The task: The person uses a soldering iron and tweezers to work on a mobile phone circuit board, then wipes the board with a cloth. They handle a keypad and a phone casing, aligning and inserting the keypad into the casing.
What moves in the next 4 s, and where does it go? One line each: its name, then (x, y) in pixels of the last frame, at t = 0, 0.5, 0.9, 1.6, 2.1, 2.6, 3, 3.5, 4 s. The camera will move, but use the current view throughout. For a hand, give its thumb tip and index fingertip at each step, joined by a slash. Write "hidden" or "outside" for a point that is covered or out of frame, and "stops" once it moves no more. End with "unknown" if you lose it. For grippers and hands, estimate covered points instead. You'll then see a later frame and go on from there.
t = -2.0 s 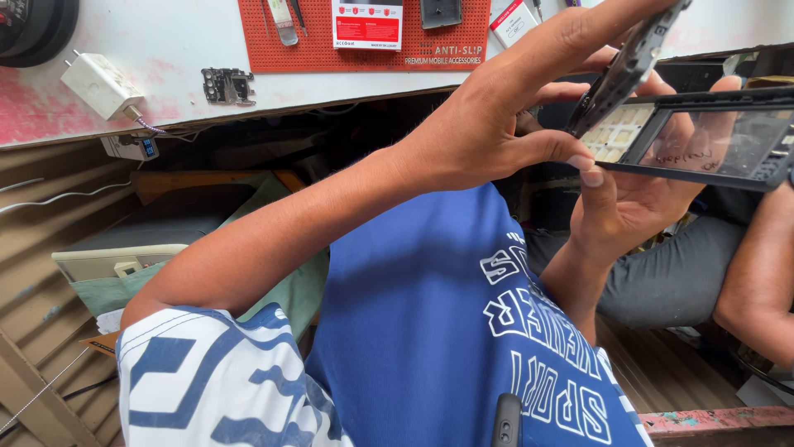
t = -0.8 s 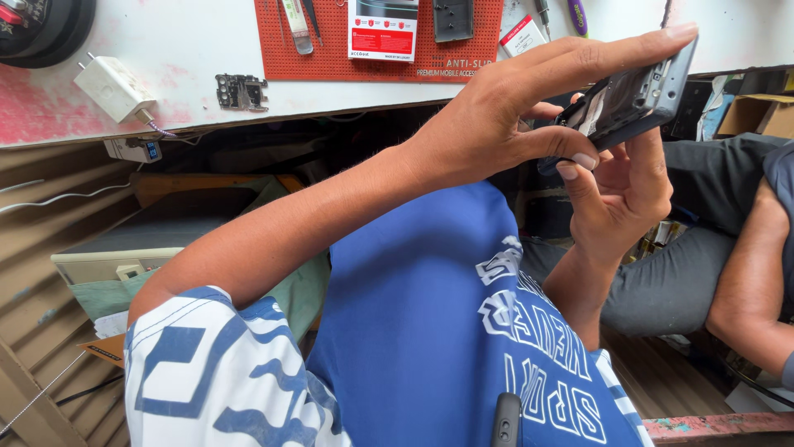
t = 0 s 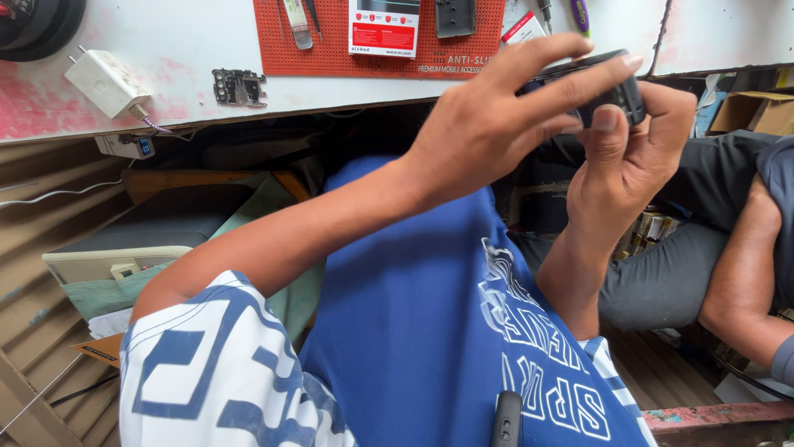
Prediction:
black keypad phone body: (593, 84) (585, 92) (593, 101) (593, 107) (595, 108) (584, 85) (576, 69) (558, 76) (571, 64)
phone front casing with keypad: (620, 94) (598, 95) (602, 103) (600, 108) (600, 107) (590, 74) (583, 51) (560, 74) (573, 61)
left hand: (574, 130)/(619, 68) (576, 105)/(602, 63) (569, 111)/(608, 71) (573, 115)/(606, 75) (579, 114)/(611, 62) (536, 81)/(554, 44) (546, 69)/(559, 2) (517, 107)/(555, 41) (544, 83)/(560, 32)
right hand: (610, 119)/(620, 107) (586, 117)/(611, 87) (589, 121)/(621, 85) (587, 114)/(613, 89) (579, 106)/(613, 93) (609, 90)/(654, 60) (630, 87)/(645, 69) (543, 78)/(578, 52) (596, 81)/(621, 57)

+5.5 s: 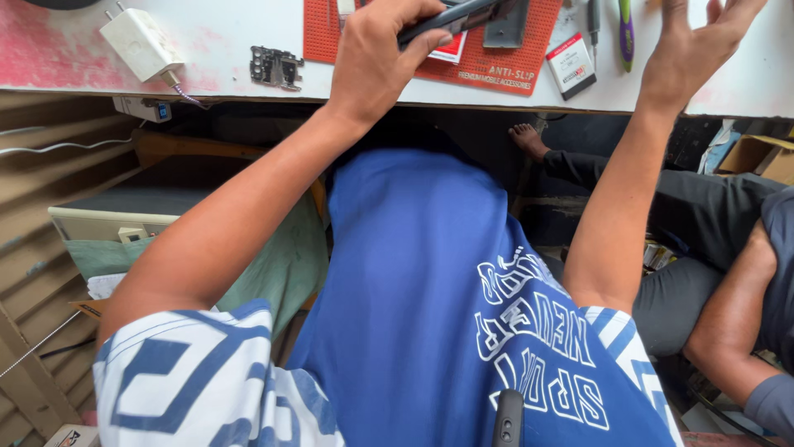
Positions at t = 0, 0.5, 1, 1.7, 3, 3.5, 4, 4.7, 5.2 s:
black keypad phone body: (453, 17) (463, 9) (472, 9) (479, 9) (478, 7) (480, 10) (478, 5) (466, 6) outside
phone front casing with keypad: (453, 14) (463, 9) (472, 9) (479, 9) (478, 7) (480, 10) (478, 5) (466, 6) outside
yellow squeeze bottle with black nozzle: hidden (582, 54) (500, 83) (561, 67) (691, 32) stops
left hand: (448, 36)/(440, 18) (450, 45)/(429, 10) (434, 52)/outside (431, 55)/(436, 29) (438, 64)/(434, 0) (442, 55)/outside (444, 55)/outside (443, 52)/outside (444, 51)/outside
right hand: outside (563, 66)/(607, 34) (498, 97)/(528, 76) (550, 77)/(592, 64) (643, 78)/(691, 57) (443, 86)/(474, 23) (461, 71)/(489, 14) (447, 65)/(465, 6) (433, 64)/(461, 8)

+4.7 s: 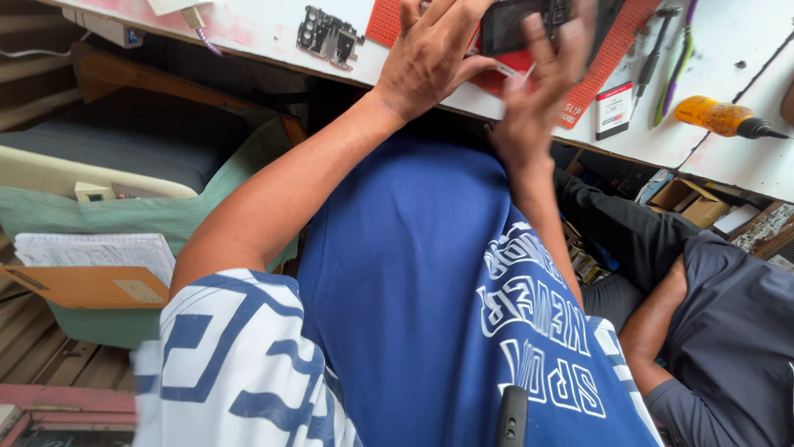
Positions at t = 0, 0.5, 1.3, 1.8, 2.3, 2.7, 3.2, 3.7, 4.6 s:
black keypad phone body: (524, 22) (546, 23) (544, 21) (551, 20) stops
phone front casing with keypad: (524, 22) (546, 23) (544, 21) (551, 20) stops
smartphone with colourful back: hidden hidden hidden hidden hidden (420, 397) (388, 213) (329, 282) (343, 259)
right hand: (496, 80)/(538, 31) (479, 73)/(524, 26) (485, 79)/(524, 42) (583, 120)/(610, 120) (593, 439)/(556, 398) (484, 340)/(470, 315) (434, 212)/(426, 199) (469, 179)/(464, 171) (481, 174)/(477, 167)

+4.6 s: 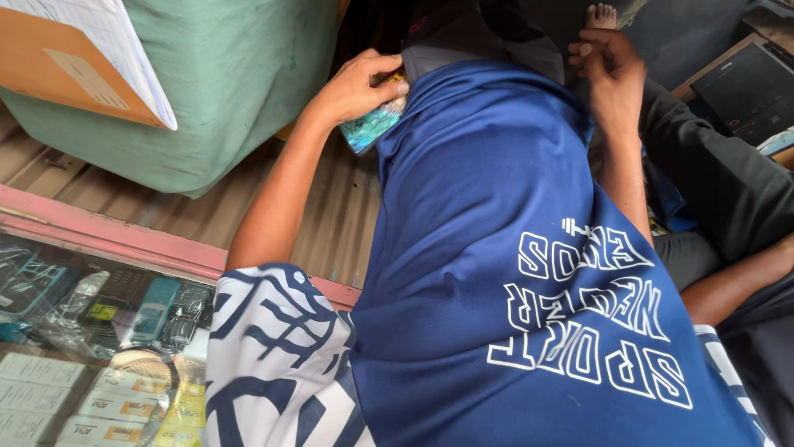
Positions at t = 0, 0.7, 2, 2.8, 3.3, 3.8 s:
black pen: hidden hidden hidden hidden (516, 11) outside
left hand: (411, 83)/(413, 60) (466, 34)/(452, 31) (398, 38)/(402, 19) (401, 32)/(406, 14) (469, 39)/(463, 0) (571, 108)/(529, 142)
right hand: (588, 45)/(585, 33) (571, 60)/(565, 49) unknown

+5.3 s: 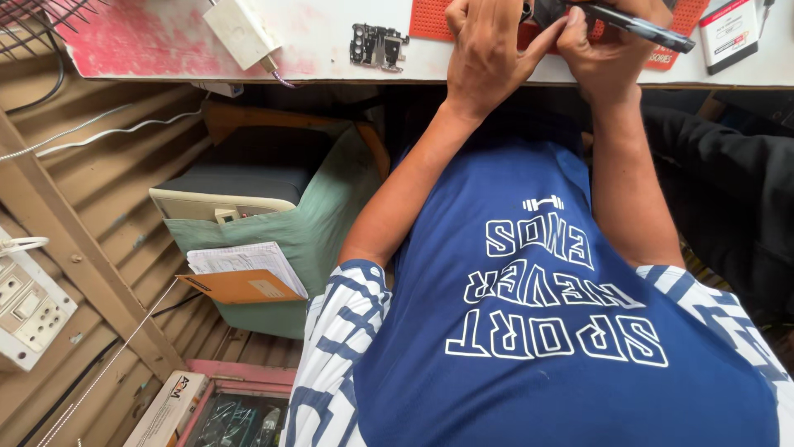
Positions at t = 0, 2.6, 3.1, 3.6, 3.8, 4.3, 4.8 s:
black pen: (633, 26) hidden (637, 103) (583, 128) (583, 146) (569, 156) (491, 132)
left hand: (563, 18)/(524, 2) (565, 21)/(524, 2) (556, 45)/(529, 59) (548, 135)/(550, 75) (541, 157)/(555, 109) (535, 168)/(548, 131) (462, 132)/(468, 116)

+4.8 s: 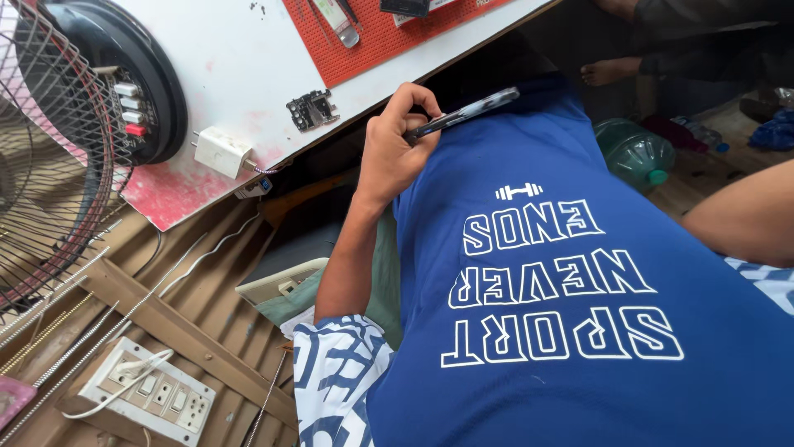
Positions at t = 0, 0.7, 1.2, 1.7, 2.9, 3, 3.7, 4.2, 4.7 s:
black keypad phone body: (406, 6) (406, 6) (406, 6) (406, 6) outside outside (474, 73) (474, 78) (475, 81)
phone front casing with keypad: (406, 6) (406, 6) (406, 6) (406, 6) outside outside (474, 73) (474, 78) (475, 81)
black pen: (463, 114) (540, 80) hidden hidden hidden hidden hidden hidden hidden
left hand: (436, 128)/(432, 112) (528, 103)/(515, 23) (399, 76)/(388, 57) (390, 83)/(373, 69) outside outside (480, 38)/outside (478, 45)/outside (479, 45)/outside
right hand: (650, 117)/outside (603, 84)/(598, 79) outside outside outside outside outside outside outside

